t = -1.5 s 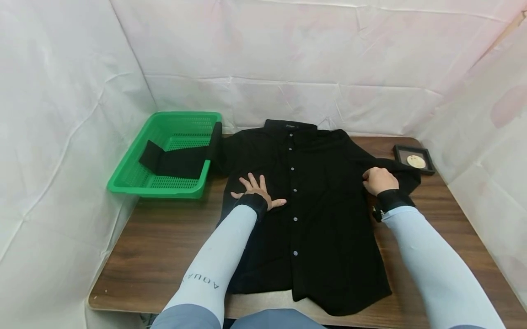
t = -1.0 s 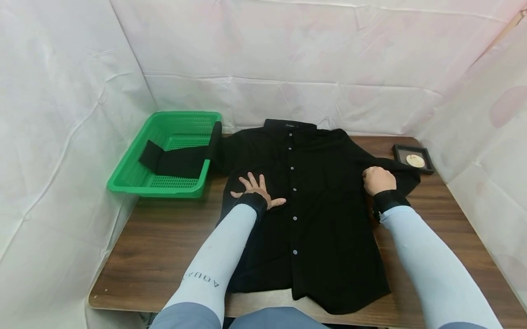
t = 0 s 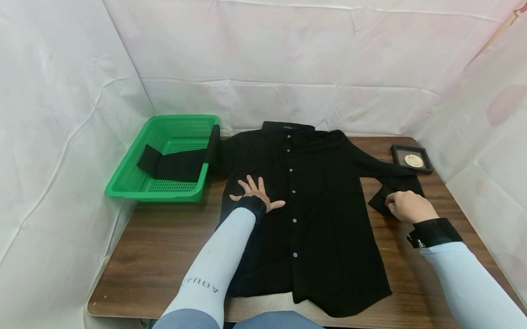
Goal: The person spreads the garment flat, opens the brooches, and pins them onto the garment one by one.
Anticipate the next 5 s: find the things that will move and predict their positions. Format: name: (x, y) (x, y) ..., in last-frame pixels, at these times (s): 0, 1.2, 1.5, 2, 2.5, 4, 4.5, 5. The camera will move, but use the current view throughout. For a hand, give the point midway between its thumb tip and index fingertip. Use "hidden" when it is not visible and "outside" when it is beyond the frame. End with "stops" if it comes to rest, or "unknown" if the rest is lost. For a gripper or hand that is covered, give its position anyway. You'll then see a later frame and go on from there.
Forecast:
right hand: (390, 206) (426, 224) (423, 218) (426, 202) (448, 178) (479, 191) (434, 228) (431, 232)

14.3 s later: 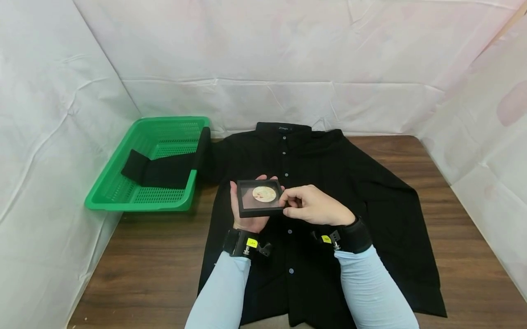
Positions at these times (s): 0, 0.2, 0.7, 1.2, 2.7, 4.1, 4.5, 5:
black hinged brooch case: (260, 197) (261, 197) (275, 194) (274, 186) (274, 180) (277, 183) (275, 184) (280, 185)
round cream brooch: (263, 194) (264, 193) (278, 188) (277, 180) (274, 178) (275, 181) (273, 183) (278, 184)
left hand: (246, 179) (246, 178) (264, 171) (269, 172) (259, 176) (261, 180) (261, 182) (266, 185)
right hand: (282, 210) (281, 206) (284, 189) (281, 198) (285, 200) (288, 204) (288, 205) (292, 206)

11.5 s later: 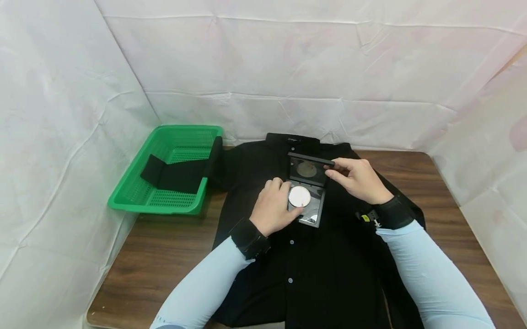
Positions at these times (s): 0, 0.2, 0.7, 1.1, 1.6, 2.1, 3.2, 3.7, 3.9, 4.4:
black hinged brooch case: (306, 189) (308, 190) (307, 193) (307, 194) (308, 193) (314, 191) stops
round cream brooch: (299, 196) (300, 198) (302, 201) (302, 202) (293, 199) (271, 197) (269, 206) stops
left hand: (296, 197) (299, 199) (303, 203) (302, 203) (292, 200) (270, 198) (267, 205) (269, 207) (276, 204) (287, 204)
right hand: (328, 173) (327, 174) (326, 178) (325, 179) (330, 177) (338, 175) stops

